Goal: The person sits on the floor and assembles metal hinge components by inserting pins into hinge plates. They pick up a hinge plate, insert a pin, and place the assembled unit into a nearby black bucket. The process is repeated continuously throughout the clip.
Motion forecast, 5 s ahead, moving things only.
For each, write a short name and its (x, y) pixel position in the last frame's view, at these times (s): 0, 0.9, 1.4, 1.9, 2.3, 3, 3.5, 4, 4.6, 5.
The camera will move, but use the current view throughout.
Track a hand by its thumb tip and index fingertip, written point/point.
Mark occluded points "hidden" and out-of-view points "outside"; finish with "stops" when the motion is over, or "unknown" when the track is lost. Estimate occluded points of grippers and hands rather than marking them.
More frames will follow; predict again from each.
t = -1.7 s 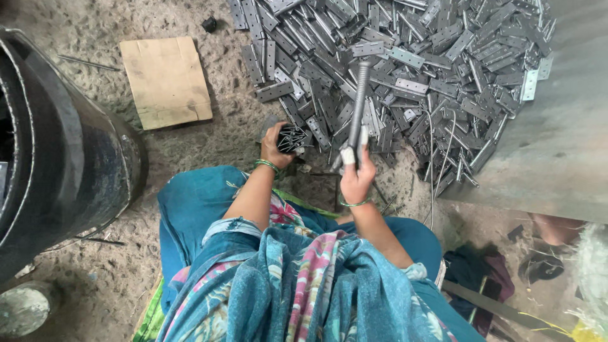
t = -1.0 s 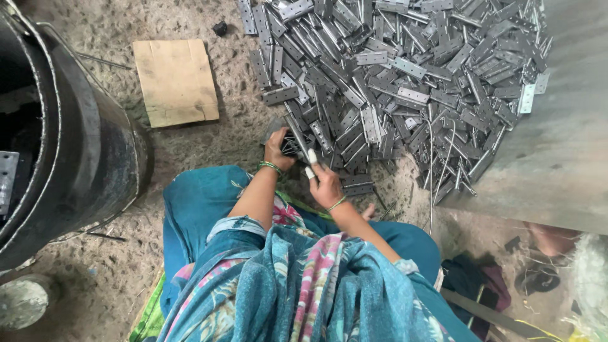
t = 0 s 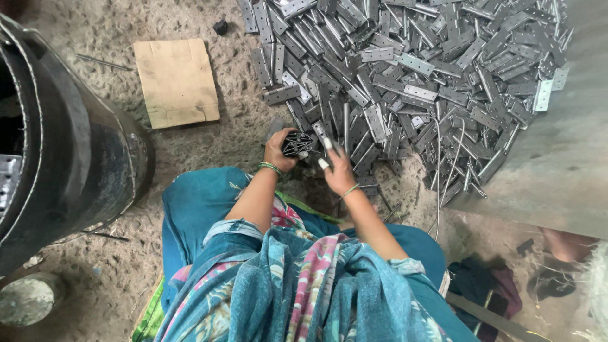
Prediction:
bundle of metal hinges: (298, 143) (269, 158) outside hidden hidden hidden hidden hidden hidden hidden
left hand: (300, 155)/(296, 133) (262, 162)/(267, 146) outside outside outside outside outside outside outside outside
right hand: (327, 165)/(330, 145) (401, 180)/(402, 167) (383, 171)/(384, 159) (385, 184)/(384, 170) (380, 184)/(379, 169) (375, 180)/(377, 165) (372, 182)/(375, 169) (402, 161)/(405, 150) (387, 178)/(382, 169) (391, 178)/(385, 168)

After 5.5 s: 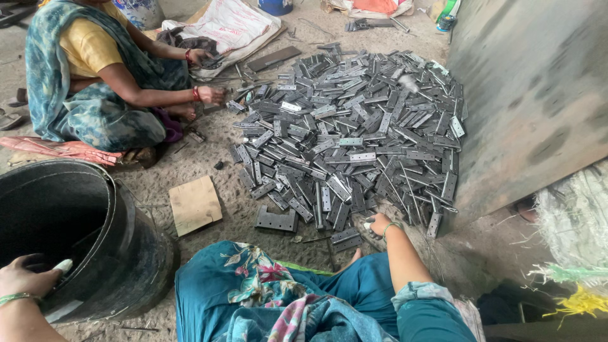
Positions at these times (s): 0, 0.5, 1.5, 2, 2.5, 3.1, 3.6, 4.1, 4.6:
left hand: (69, 266)/(36, 257) (69, 265)/(34, 257) (60, 272)/(31, 261) (64, 266)/(34, 253) (70, 262)/(35, 255) (71, 266)/(59, 277) (82, 254)/(70, 263) (79, 258)/(68, 266) (80, 261)/(68, 267)

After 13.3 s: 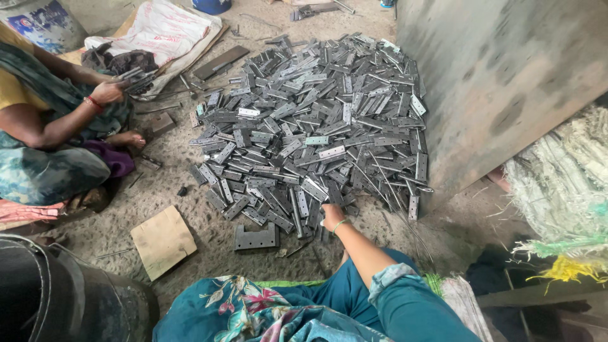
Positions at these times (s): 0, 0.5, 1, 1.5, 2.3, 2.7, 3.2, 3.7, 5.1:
steel striking rod: (295, 212) (295, 212) (295, 212) (295, 212) (304, 220) (273, 221) (263, 236) (271, 237) (282, 276)
metal hinge: hidden hidden (324, 219) (273, 256) (271, 252) (271, 251) (271, 252) (269, 252) (259, 257)
left hand: (130, 330)/(114, 312) (230, 265)/(230, 242) (258, 272)/(254, 259) (272, 260)/(268, 254) (271, 255)/(269, 244) (269, 257)/(269, 244) (268, 258)/(269, 243) (267, 257)/(268, 245) (268, 258)/(259, 257)
right hand: (323, 218)/(322, 209) (325, 213)/(319, 207) (337, 215)/(338, 207) (287, 259)/(288, 245) (314, 239)/(318, 238) (294, 251)/(292, 246) (288, 259)/(288, 258) (298, 255)/(297, 253) (307, 229)/(303, 226)

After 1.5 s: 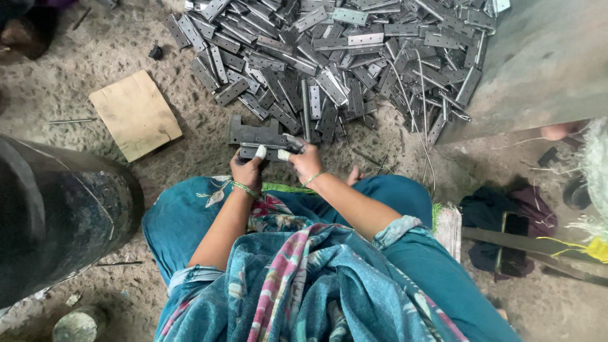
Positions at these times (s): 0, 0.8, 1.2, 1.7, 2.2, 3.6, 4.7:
steel striking rod: (306, 109) (309, 112) (280, 111) (265, 128) (269, 127) (277, 173) (277, 173)
metal hinge: (265, 147) (261, 141) (261, 139) (261, 141) (259, 140) (245, 143) hidden
metal hinge: hidden hidden hidden (286, 118) (286, 118) (291, 110) (290, 135)
left hand: (264, 152)/(259, 144) (260, 144)/(260, 131) (258, 146)/(259, 131) (257, 146)/(259, 131) (255, 146)/(258, 132) (256, 146)/(245, 142) (81, 186)/(79, 160)
right hand: (280, 154)/(283, 138) (311, 134)/(314, 133) (293, 148)/(291, 142) (285, 156)/(283, 154) (293, 150)/(291, 148) (307, 122)/(302, 117) (294, 150)/(292, 144)

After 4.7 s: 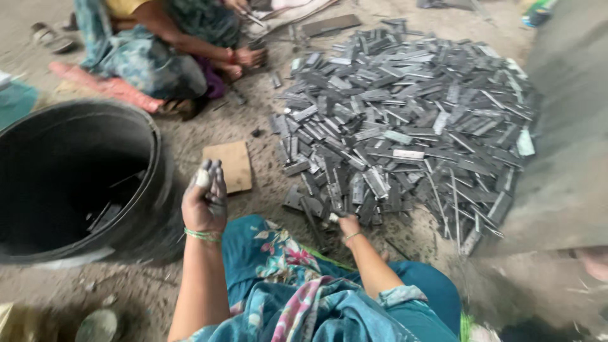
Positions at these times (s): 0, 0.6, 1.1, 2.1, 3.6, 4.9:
metal hinge: (335, 200) (324, 211) (316, 209) (307, 199) (295, 194) (289, 198)
metal hinge: hidden hidden hidden (365, 192) (362, 187) (331, 208)
left hand: (203, 178)/(208, 163) (294, 205)/(293, 200) (313, 212)/(303, 200) (303, 206)/(300, 198) (296, 199)/(294, 194) (299, 205)/(295, 202)
right hand: (334, 216)/(333, 212) (330, 224)/(331, 215) (329, 223)/(329, 211) (346, 221)/(352, 211) (364, 201)/(359, 194) (339, 218)/(338, 213)

